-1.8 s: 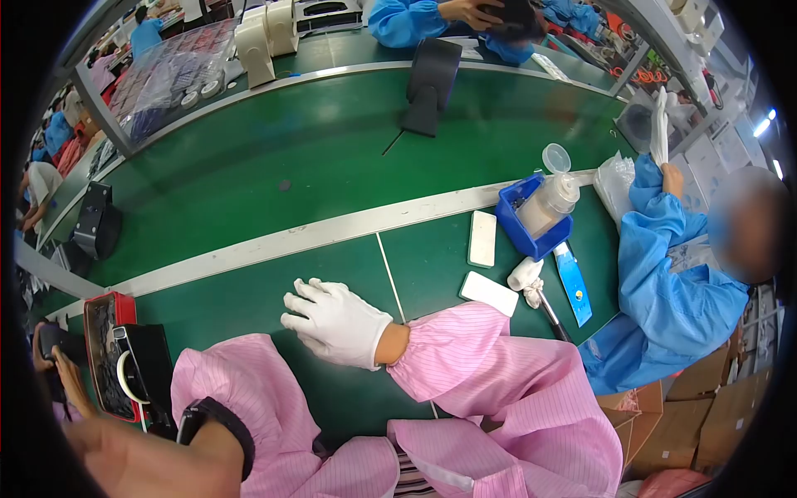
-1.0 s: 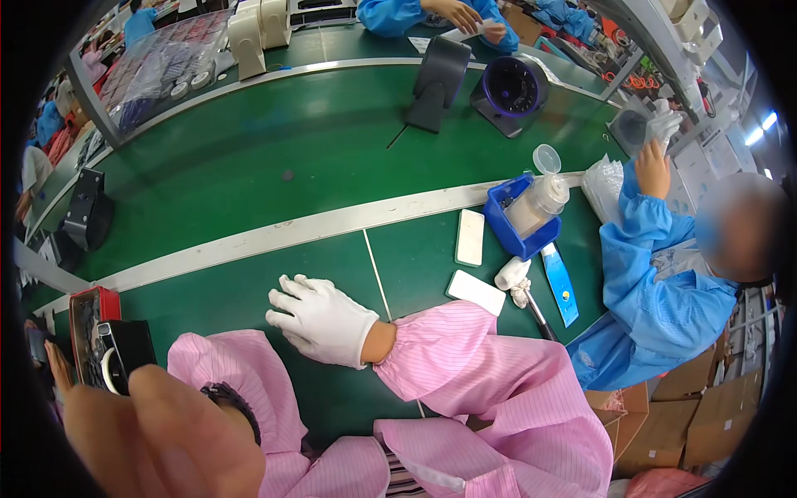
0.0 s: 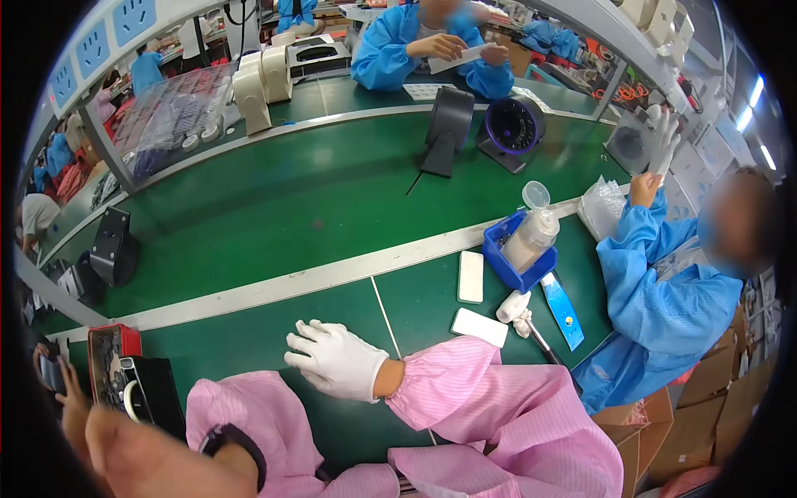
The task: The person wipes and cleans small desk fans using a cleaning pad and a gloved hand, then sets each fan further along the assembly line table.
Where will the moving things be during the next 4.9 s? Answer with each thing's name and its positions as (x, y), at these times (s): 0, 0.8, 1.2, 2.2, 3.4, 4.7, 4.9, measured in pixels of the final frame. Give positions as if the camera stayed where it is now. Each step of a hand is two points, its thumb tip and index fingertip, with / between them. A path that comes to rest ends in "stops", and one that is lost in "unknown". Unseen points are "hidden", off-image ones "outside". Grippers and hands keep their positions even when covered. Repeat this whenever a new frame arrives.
dark grey desk fan with purple rim: hidden (127, 257) (127, 257) (172, 228) (339, 379) (357, 353) (333, 359)
right hand: (310, 371)/(299, 357) (305, 371)/(288, 354) (307, 371)/(296, 357) (309, 372)/(302, 360) (332, 389)/(327, 345) (346, 421)/(343, 396) (348, 370)/(334, 334)

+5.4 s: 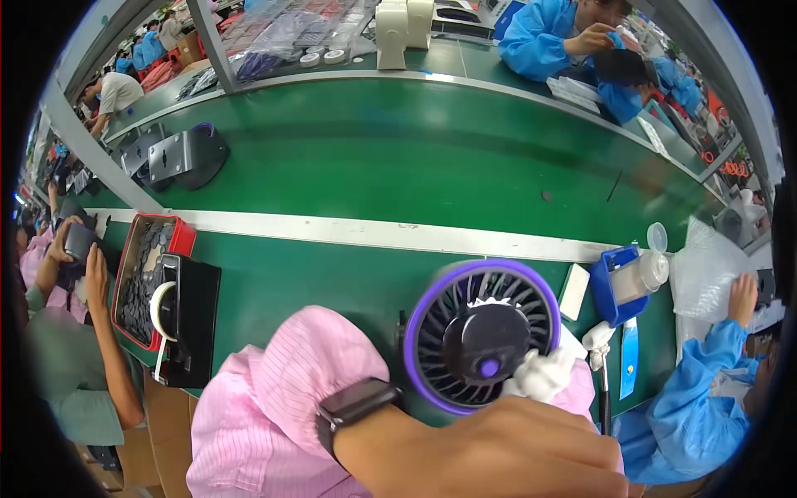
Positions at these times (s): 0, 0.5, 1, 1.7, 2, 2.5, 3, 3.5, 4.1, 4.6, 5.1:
dark grey desk fan with purple rim: (481, 336) (473, 318) (479, 317) (523, 272) (565, 159) (507, 108) (655, 158) stops
dark grey desk fan with purple rim: hidden hidden hidden (282, 125) (282, 125) (282, 125) (334, 141) (485, 390) (490, 396) (481, 416) (480, 406)
left hand: outside outside (457, 372)/(410, 265) (441, 243)/(487, 256) (454, 121)/(436, 108) (472, 137)/(450, 88) (312, 141)/(273, 119) (420, 445)/(435, 321) (437, 438)/(444, 318) (443, 449)/(414, 312) (431, 415)/(407, 299)
right hand: (495, 372)/(497, 377) (482, 367)/(478, 366) (485, 378)/(498, 377) (542, 319)/(548, 256) (404, 376)/(395, 344) (403, 372)/(395, 344) (435, 338)/(435, 314) (469, 419)/(510, 351) (557, 360)/(539, 336) (499, 392)/(529, 360) (522, 425)/(540, 398)

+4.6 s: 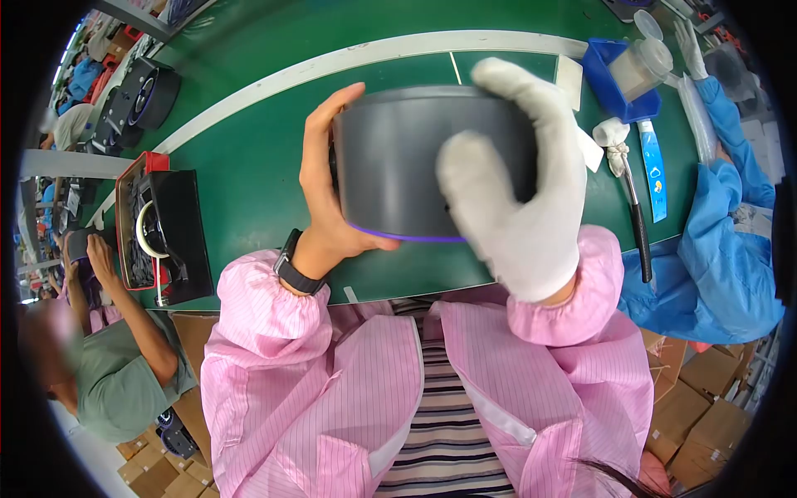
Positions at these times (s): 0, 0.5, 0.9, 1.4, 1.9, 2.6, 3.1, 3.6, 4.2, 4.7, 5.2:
dark grey desk fan with purple rim: (433, 164) (426, 151) (432, 135) (385, 100) (378, 82) outside outside outside stops
left hand: (413, 250)/(345, 89) (378, 194)/(333, 78) (381, 189)/(325, 114) (407, 193)/(279, 107) (384, 236)/(305, 77) outside outside (565, 249)/(608, 212) (562, 242)/(603, 200) (560, 247)/(603, 207) (555, 220)/(594, 175)
right hand: (464, 141)/(487, 80) (524, 204)/(540, 165) (362, 313)/(358, 266) (419, 77)/(431, 50) (384, 165)/(398, 138) (378, 186)/(359, 151) (367, 183)/(349, 146) (328, 146)/(313, 134) (328, 142)/(312, 135) (332, 143)/(321, 122) (333, 136)/(328, 118)

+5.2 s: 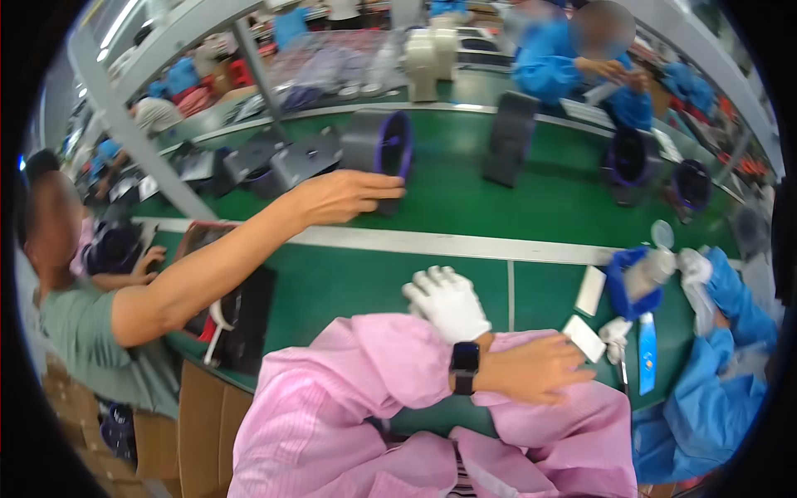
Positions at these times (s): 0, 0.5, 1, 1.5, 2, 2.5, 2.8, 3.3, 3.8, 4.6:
dark grey desk fan with purple rim: (377, 148) (385, 148) (467, 359) (476, 351) (492, 333) (484, 334) (467, 308) (451, 144) (432, 129) (438, 107)
left hand: (558, 397)/(591, 368) (396, 146)/(347, 117) (436, 378)/(374, 317) (433, 378)/(421, 287) (450, 367)/(447, 302) (463, 373)/(434, 309) (427, 312)/(434, 289) (445, 151)/(430, 157) (437, 148)/(385, 135) (304, 409)/outside
right hand: (414, 307)/(414, 291) (419, 306)/(414, 292) (490, 382)/(513, 293) (472, 393)/(498, 379) (524, 366)/(524, 355) (549, 291)/(525, 266) (545, 302)/(532, 266) (448, 353)/(441, 321) (439, 342)/(434, 310) (431, 291)/(424, 273)

